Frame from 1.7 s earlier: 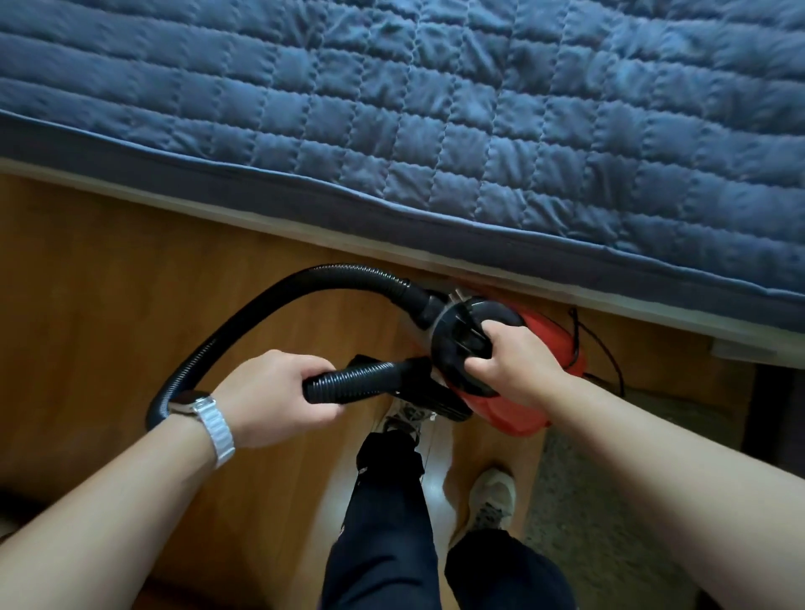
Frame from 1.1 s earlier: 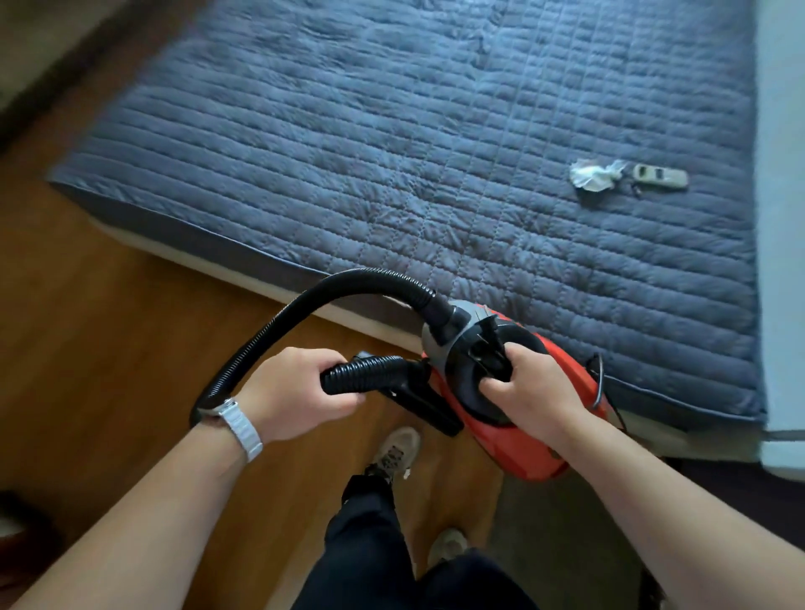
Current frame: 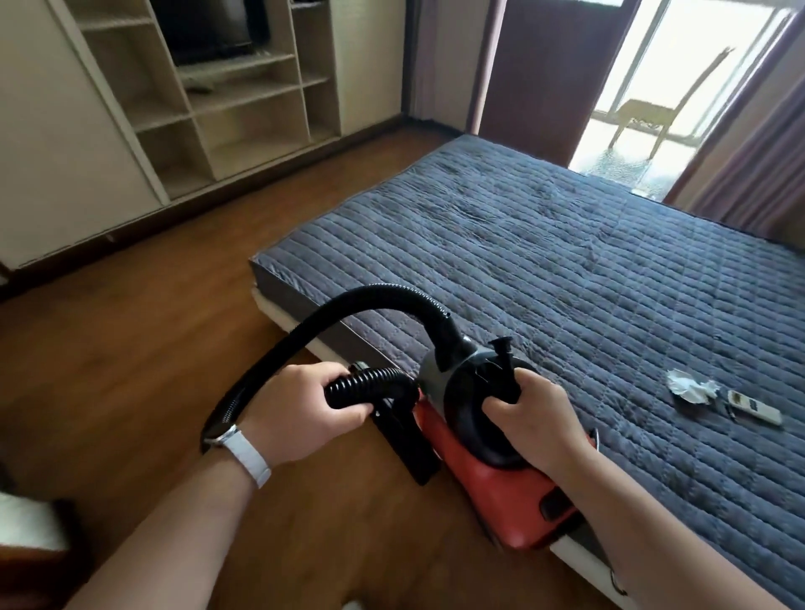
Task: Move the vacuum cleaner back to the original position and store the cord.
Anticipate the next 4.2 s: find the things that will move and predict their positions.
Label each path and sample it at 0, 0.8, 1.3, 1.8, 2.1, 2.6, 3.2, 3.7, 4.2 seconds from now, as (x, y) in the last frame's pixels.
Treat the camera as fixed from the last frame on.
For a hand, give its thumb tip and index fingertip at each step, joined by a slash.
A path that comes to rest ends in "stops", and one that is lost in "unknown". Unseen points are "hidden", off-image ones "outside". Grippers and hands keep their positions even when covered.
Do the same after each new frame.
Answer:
red and black vacuum cleaner: (493, 447) (355, 286) (291, 227) (180, 217) (143, 195) (147, 152) (151, 114) (137, 91) (168, 83)
black ribbed vacuum hose: (308, 327) (199, 216) (122, 187) (2, 180) outside (14, 95) (51, 69) (73, 38) (128, 34)
black power cord with plug: (506, 358) (349, 233) (268, 185) (164, 175) (136, 151) (139, 122) (153, 87) (156, 63) (188, 60)
left hand: (367, 408)/(351, 400) (258, 259)/(242, 267) (202, 212)/(185, 228) (88, 197)/(68, 206) (57, 168)/(36, 175) (78, 122)/(60, 126) (96, 89)/(84, 91) (98, 58)/(95, 61) (141, 50)/(144, 57)
right hand: (489, 399)/(501, 404) (346, 260)/(356, 261) (273, 211)/(284, 205) (167, 200)/(176, 195) (136, 175)/(144, 172) (137, 138)/(146, 139) (148, 101)/(156, 103) (146, 75)/(151, 78) (179, 71)/(179, 72)

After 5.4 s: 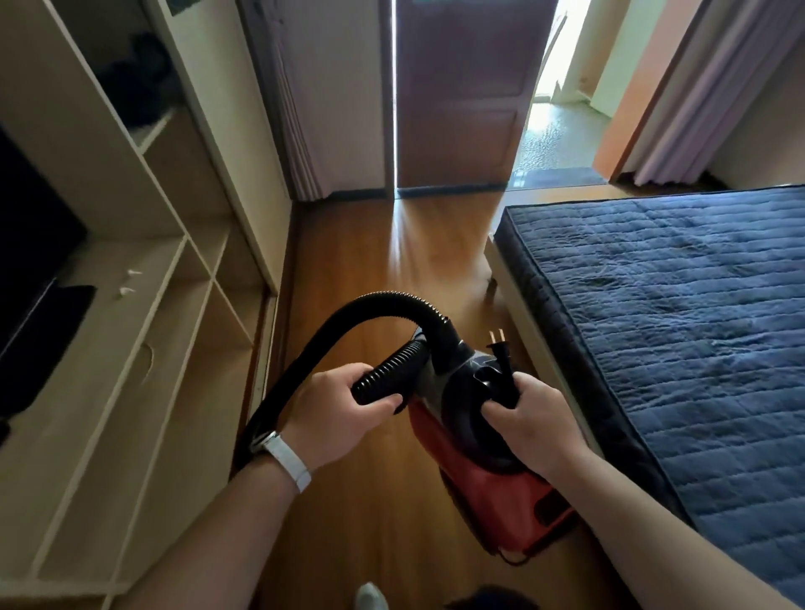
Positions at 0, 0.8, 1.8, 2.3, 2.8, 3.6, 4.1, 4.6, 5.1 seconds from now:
red and black vacuum cleaner: (488, 459) (473, 260) (453, 136) (470, 121) (506, 86) (523, 64) (560, 70) (621, 58) (661, 64)
black ribbed vacuum hose: (314, 346) (366, 182) (394, 85) (424, 73) (463, 44) (510, 30) (554, 40) (614, 30) (661, 36)
black power cord with plug: (502, 357) (478, 207) (469, 103) (487, 94) (518, 63) (547, 47) (584, 59) (643, 48) (687, 56)
left hand: (396, 396)/(380, 399) (418, 211)/(407, 220) (419, 107)/(414, 111) (445, 90)/(440, 94) (481, 65)/(475, 67) (512, 46)/(512, 46) (553, 56)/(552, 55) (612, 45)/(610, 46) (662, 44)/(655, 52)
right hand: (487, 402)/(495, 407) (469, 233)/(473, 234) (458, 119)/(463, 123) (477, 106)/(480, 108) (509, 76)/(511, 76) (534, 56)/(536, 58) (572, 66)/(574, 65) (632, 54)/(634, 54) (674, 61)/(676, 61)

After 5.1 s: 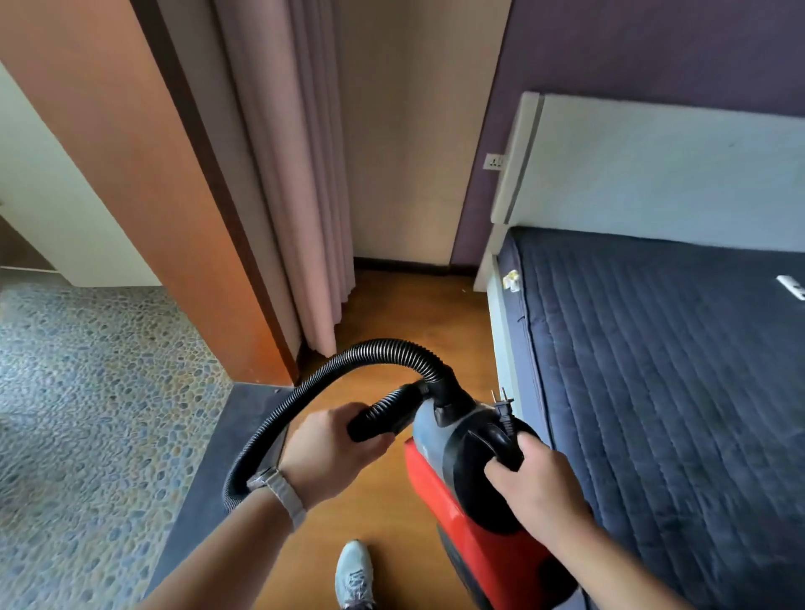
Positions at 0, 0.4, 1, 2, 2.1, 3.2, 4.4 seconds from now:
red and black vacuum cleaner: (482, 501) (462, 343) (486, 246) (458, 240) (457, 252) (432, 292) (433, 290)
black ribbed vacuum hose: (317, 380) (349, 244) (389, 182) (414, 192) (416, 202) (413, 251) (408, 260)
black power cord with plug: (506, 418) (515, 351) (484, 313) (485, 340) (475, 344) (458, 390) (460, 413)
left hand: (389, 435)/(369, 438) (402, 282)/(390, 281) (442, 207)/(430, 208) (440, 212)/(436, 211) (441, 222)/(438, 220) (430, 266)/(426, 264) (428, 309)/(425, 309)
right hand: (494, 459)/(517, 470) (479, 316)/(494, 322) (489, 230)/(502, 232) (462, 237)/(464, 235) (457, 246)/(459, 246) (436, 284)/(436, 285) (443, 298)/(442, 293)

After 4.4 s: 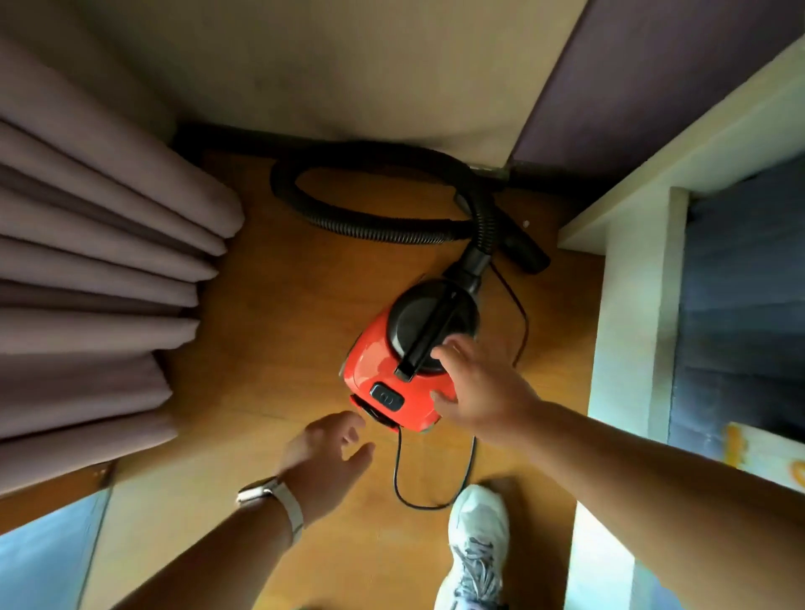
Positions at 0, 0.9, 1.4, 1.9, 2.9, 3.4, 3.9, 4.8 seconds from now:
red and black vacuum cleaner: (409, 352) (396, 381) (390, 400) (383, 437) (387, 450) (390, 423) (384, 421) (378, 426)
black power cord with plug: (468, 472) (468, 472) (435, 459) (356, 465) (338, 445) (378, 454) (394, 444) (344, 414)
left hand: (375, 442)/(369, 429) (395, 442)/(390, 439) (380, 457)/(382, 469) (357, 462)/(350, 455) (312, 422)/(317, 432) (313, 437)/(320, 453) (324, 474)/(330, 469) (318, 505)/(303, 534)
right hand: (436, 398)/(439, 366) (391, 366)/(410, 357) (374, 384)/(396, 367) (373, 415)/(397, 405) (382, 418)/(414, 403) (397, 402)/(416, 385) (385, 397)/(414, 382) (374, 394)/(404, 386)

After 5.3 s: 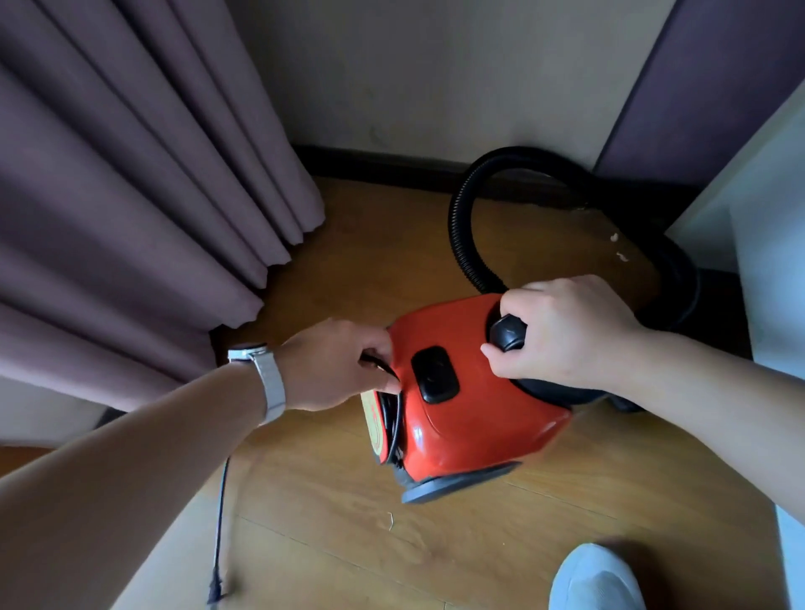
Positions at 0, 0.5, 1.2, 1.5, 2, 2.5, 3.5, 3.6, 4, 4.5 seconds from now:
red and black vacuum cleaner: (478, 384) (473, 383) (483, 360) (488, 349) (493, 379) (485, 392) (485, 365) (486, 362) (495, 352) (471, 362)
black power cord with plug: (384, 371) (320, 395) (392, 377) (358, 526) (406, 389) (397, 427) (397, 382) (381, 425) (395, 430) (383, 421)
left hand: (404, 382)/(387, 374) (365, 355)/(361, 339) (355, 402)/(381, 405) (379, 417)/(391, 436) (407, 437)/(401, 441) (407, 400)/(393, 392) (361, 377)/(378, 381) (368, 394)/(388, 395) (382, 428)/(405, 397) (385, 435)/(391, 444)
right hand: (484, 347)/(523, 336) (497, 342)/(534, 332) (505, 325)/(539, 319) (508, 309)/(546, 307) (498, 341)/(532, 331) (496, 361)/(532, 350) (502, 313)/(542, 310) (504, 309)/(545, 308) (497, 304)/(532, 297) (433, 329)/(468, 301)

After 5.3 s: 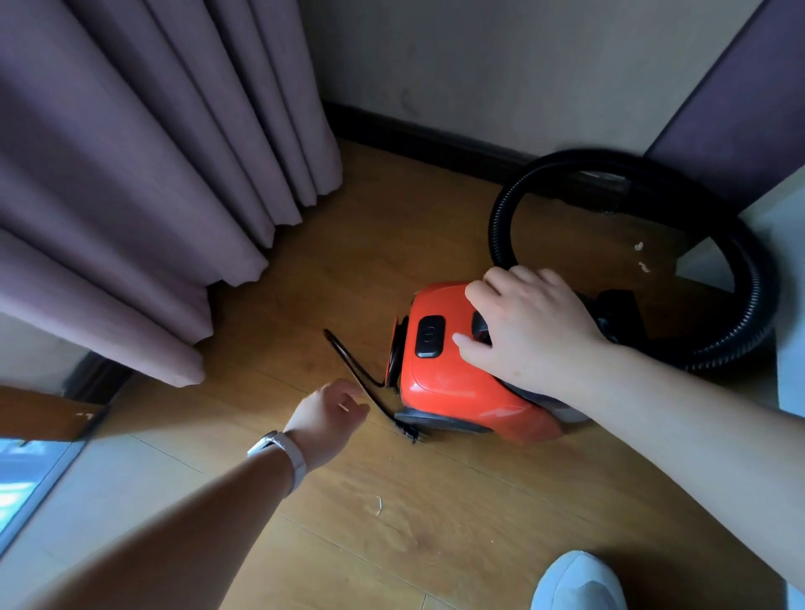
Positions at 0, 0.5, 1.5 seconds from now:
black power cord with plug: (350, 362) (348, 367) (397, 363)
left hand: (362, 404)/(362, 395) (340, 338)/(330, 344) (404, 353)/(412, 304)
right hand: (455, 331)/(476, 300) (458, 338)/(471, 316) (467, 327)/(501, 314)

